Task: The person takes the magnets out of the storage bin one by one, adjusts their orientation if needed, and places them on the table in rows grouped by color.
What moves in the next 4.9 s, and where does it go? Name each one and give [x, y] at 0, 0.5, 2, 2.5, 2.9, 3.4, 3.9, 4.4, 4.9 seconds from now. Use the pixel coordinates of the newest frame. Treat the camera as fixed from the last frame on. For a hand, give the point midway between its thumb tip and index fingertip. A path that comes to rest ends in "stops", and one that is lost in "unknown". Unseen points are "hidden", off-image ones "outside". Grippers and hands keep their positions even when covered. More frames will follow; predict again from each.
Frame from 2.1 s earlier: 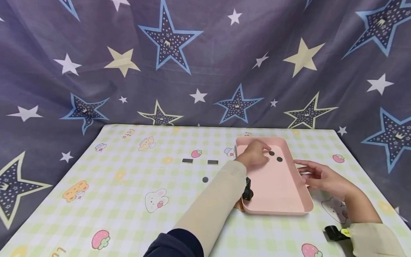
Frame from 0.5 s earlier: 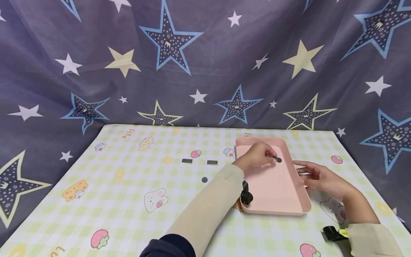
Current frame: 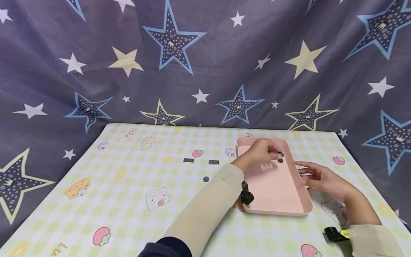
round black magnet: [281, 154] [280, 152] [250, 153] [241, 154] [235, 156] [225, 158] [214, 161] [204, 160] [196, 161]
left hand: [275, 154] [274, 153] [245, 153] [235, 154] [229, 156] [221, 158] [209, 161] [200, 160] [191, 161]

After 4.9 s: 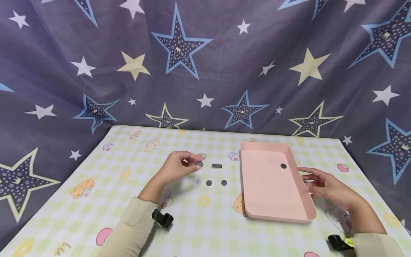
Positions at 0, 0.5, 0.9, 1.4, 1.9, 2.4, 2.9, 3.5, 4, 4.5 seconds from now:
round black magnet: [200, 164] [192, 169] [190, 180] stops
left hand: [195, 164] [187, 170] [186, 180] [185, 181] [187, 177] [191, 167] [197, 163] [212, 167] [225, 167] [239, 165]

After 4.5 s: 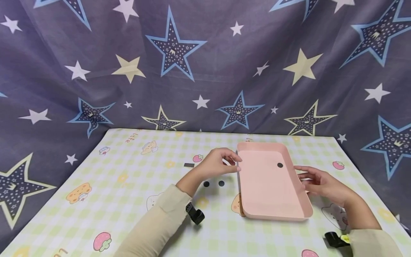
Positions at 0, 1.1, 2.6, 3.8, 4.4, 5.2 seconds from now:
left hand: [235, 165] [258, 160] [272, 160] [274, 168] [273, 166] [273, 163]

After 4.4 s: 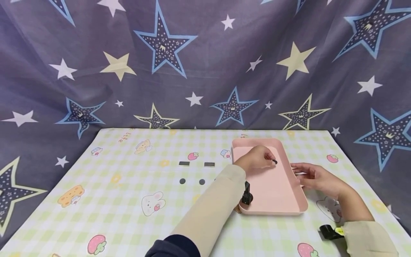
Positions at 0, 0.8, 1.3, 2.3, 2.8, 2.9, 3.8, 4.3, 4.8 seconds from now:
round black magnet: [275, 161] [274, 158] [274, 158] [263, 154] [255, 157] [253, 158] [233, 161] [221, 159] [210, 161]
left hand: [268, 162] [267, 159] [268, 158] [257, 154] [249, 157] [248, 157] [226, 161] [216, 160] [205, 162]

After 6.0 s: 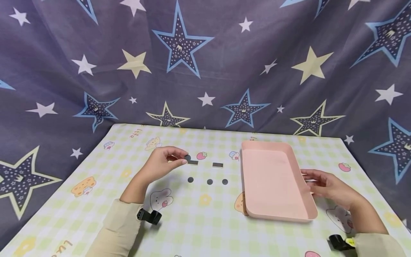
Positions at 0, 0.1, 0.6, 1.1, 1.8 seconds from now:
round black magnet: [187, 158] [185, 158] [180, 168] [179, 176] hidden
left hand: [182, 158] [181, 159] [176, 168] [174, 175] unknown

